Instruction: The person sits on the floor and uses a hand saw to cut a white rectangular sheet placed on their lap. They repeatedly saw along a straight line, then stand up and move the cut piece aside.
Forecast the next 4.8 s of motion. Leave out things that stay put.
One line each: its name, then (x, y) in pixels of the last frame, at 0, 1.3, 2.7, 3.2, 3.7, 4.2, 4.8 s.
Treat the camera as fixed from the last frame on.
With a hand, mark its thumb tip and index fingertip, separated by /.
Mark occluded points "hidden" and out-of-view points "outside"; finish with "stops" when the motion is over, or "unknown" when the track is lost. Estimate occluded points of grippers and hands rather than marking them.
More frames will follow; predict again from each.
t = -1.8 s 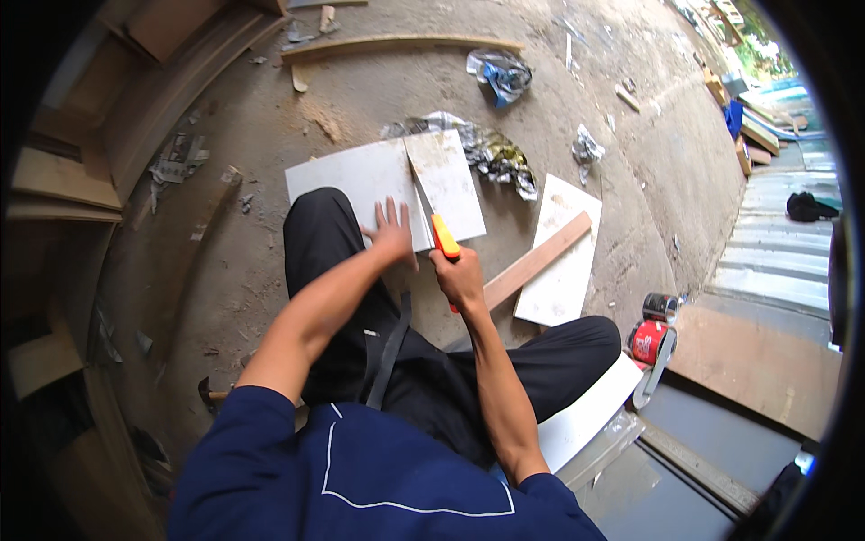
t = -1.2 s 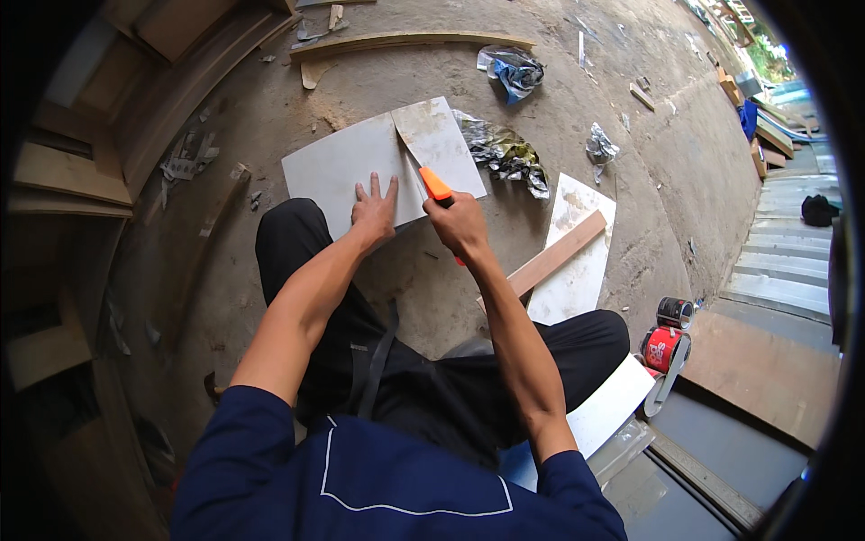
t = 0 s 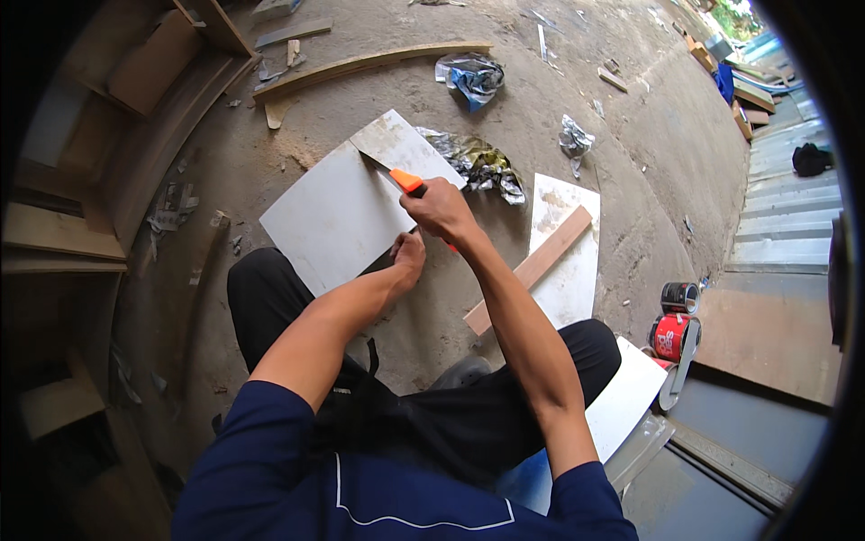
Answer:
hand saw with orange handle: (400, 177) (403, 205) (406, 229) (421, 265) (395, 245) (417, 257) (450, 277)
wide white sheet with saw cut: (359, 200) (360, 202) (363, 222) (366, 219) (373, 219) (372, 208) (368, 209)
left hand: (409, 251)/(403, 243) (385, 220)/(359, 196) (339, 162)/(341, 181) (338, 157)/(333, 180) (339, 158)/(332, 179) (336, 152)/(328, 170) (344, 153)/(330, 169)
right hand: (405, 200)/(413, 205) (408, 235)/(419, 241) (412, 265)/(424, 275) (424, 308)/(434, 313) (393, 291)/(409, 295) (428, 308)/(437, 309) (460, 328)/(466, 330)

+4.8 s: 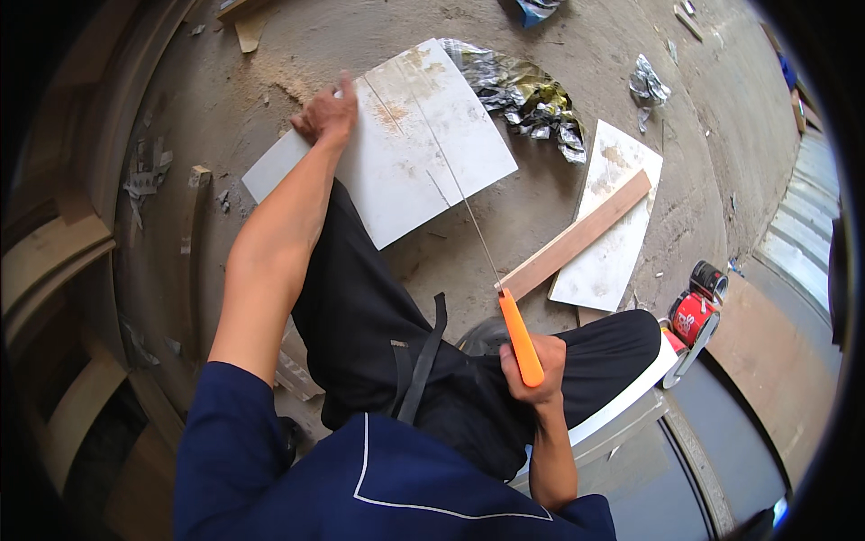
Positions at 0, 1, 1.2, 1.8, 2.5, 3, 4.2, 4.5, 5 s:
hand saw with orange handle: (497, 281) (527, 236) (535, 233) (466, 239) (484, 268) (457, 250) (447, 228) (440, 253) (433, 252)
left hand: (353, 77)/(334, 94) (402, 126)/(420, 88) (386, 117)/(387, 84) (388, 149)/(331, 91) (386, 159)/(327, 92) (373, 162)/(327, 98) (367, 138)/(339, 105) (391, 136)/(365, 107) (371, 107)/(343, 88)
right hand: (504, 350)/(510, 353) (531, 302)/(527, 316) (529, 304)/(529, 317) (478, 296)/(486, 299) (493, 325)/(503, 327) (470, 316)/(481, 316) (452, 288)/(467, 293) (442, 309)/(453, 314) (442, 320)/(458, 330)

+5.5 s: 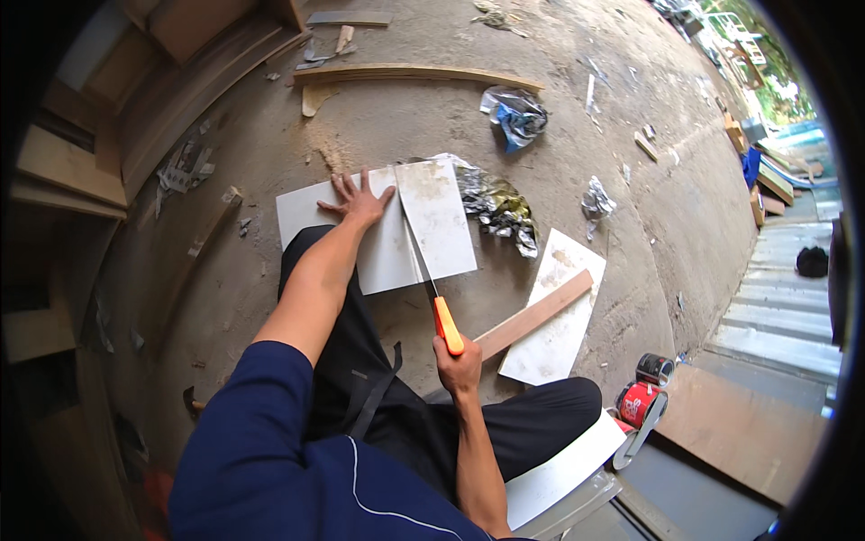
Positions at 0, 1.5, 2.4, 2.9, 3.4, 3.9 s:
hand saw with orange handle: (435, 292) (434, 304) (432, 268) (435, 303) (432, 317) (423, 314)
wide white sheet with saw cut: (383, 226) (400, 235) stops
left hand: (393, 189)/(362, 169) (413, 179)/(395, 180) (416, 173)/(397, 179) (402, 169)/(389, 180) (398, 166)/(383, 175) (393, 168)/(377, 176)
right hand: (437, 338)/(444, 350) (427, 345)/(430, 359) (421, 304)/(427, 319) (427, 344)/(433, 360) (424, 353)/(428, 365) (410, 350)/(417, 354)

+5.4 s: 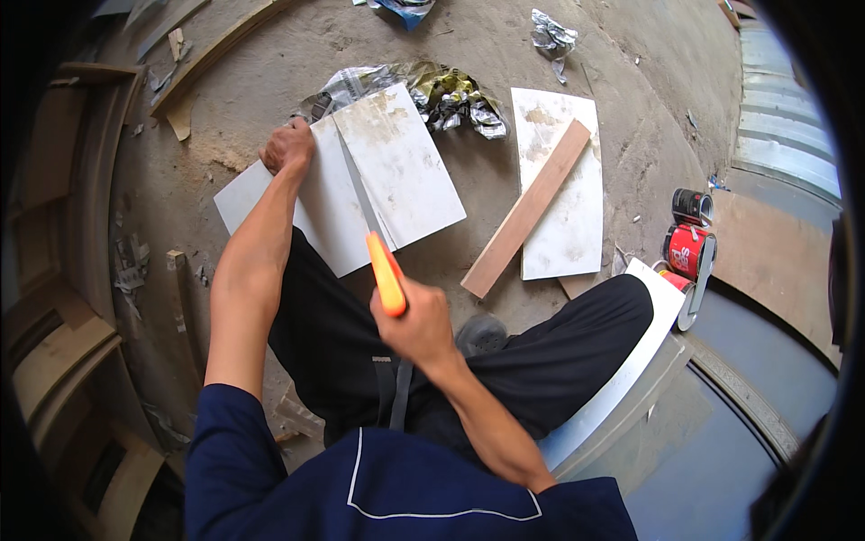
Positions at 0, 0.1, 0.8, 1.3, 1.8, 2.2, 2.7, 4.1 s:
hand saw with orange handle: (374, 235) (384, 283) (420, 266) (416, 262) (393, 232) (409, 267) (399, 268) (382, 233)
right hand: (379, 305)/(391, 304) (393, 348)/(404, 349) (440, 320)/(448, 326) (429, 317)/(439, 325) (402, 278)/(413, 287) (419, 316)/(430, 325) (407, 318)/(415, 316) (395, 296)/(409, 297)

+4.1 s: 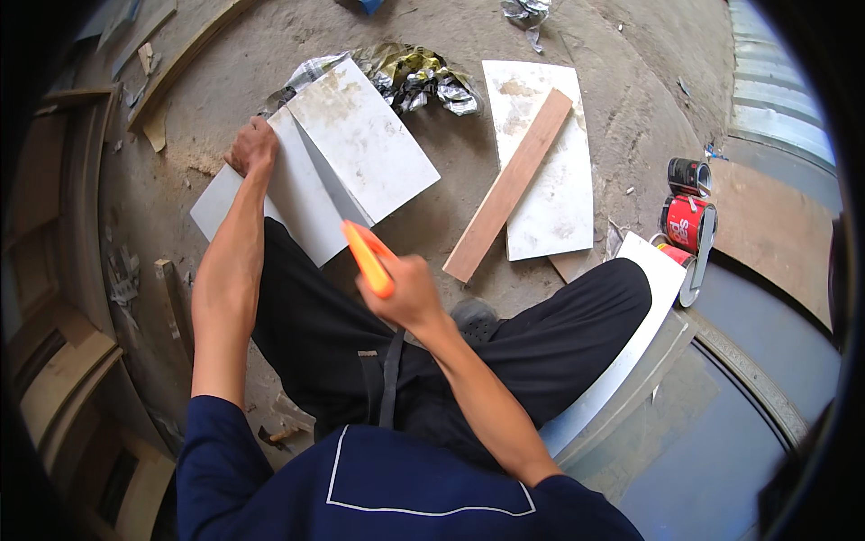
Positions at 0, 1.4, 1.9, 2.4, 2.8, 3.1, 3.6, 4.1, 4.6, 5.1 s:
hand saw with orange handle: (349, 225) (344, 208) (338, 220) (345, 222) (336, 214) (348, 249) (345, 229) (356, 225) (337, 212) (354, 224)
wide white sheet with saw cut: (319, 162) (313, 161) (311, 165) (315, 175) (315, 166) (308, 163) (318, 182) (314, 176) (300, 170) (304, 187)
left hand: (254, 120)/(252, 138) (250, 117)/(250, 137) (250, 122)/(257, 142) (259, 120)/(266, 138) (254, 119)/(263, 137) (249, 117)/(256, 136) (265, 116)/(273, 134) (285, 125)/(266, 130) (359, 221)/(300, 162) (371, 232)/(309, 170)
right hand: (367, 289)/(382, 289) (361, 254)/(379, 261) (360, 278)/(380, 286) (372, 284)/(391, 293) (358, 271)/(384, 282) (368, 310)/(391, 315) (370, 284)/(392, 297) (383, 274)/(401, 280) (355, 257)/(368, 250) (377, 268)/(398, 273)

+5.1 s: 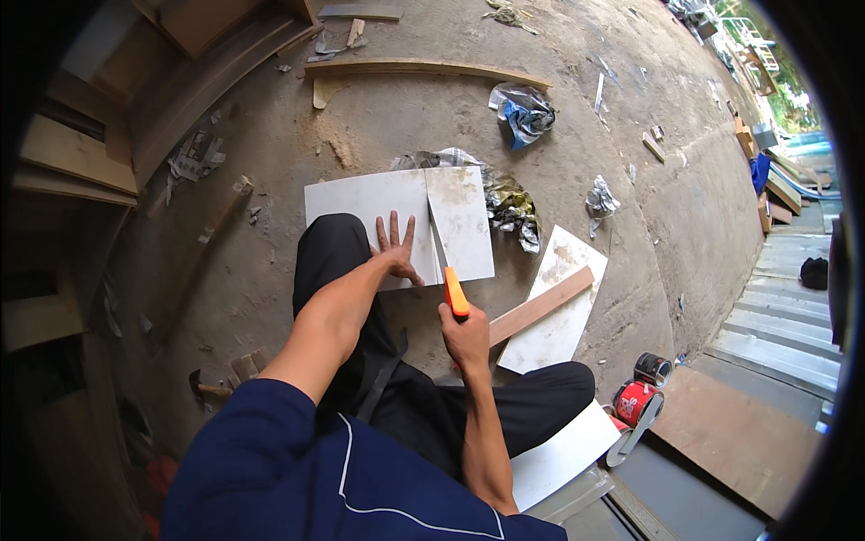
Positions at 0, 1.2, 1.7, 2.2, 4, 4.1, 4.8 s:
hand saw with orange handle: (447, 269) (446, 278) (455, 275) (453, 276) (446, 290) (445, 288) (441, 279)
left hand: (422, 288)/(412, 218) (434, 266)/(413, 216) (426, 264)/(409, 214) (409, 248)/(406, 216) (404, 162)/(389, 175) (404, 163)/(388, 176) (399, 158)/(382, 170)
right hand: (444, 303)/(449, 316) (441, 312)/(449, 322) (450, 312)/(453, 320) (442, 308)/(445, 315) (441, 338)/(449, 342) (439, 337)/(447, 340) (432, 323)/(443, 331)

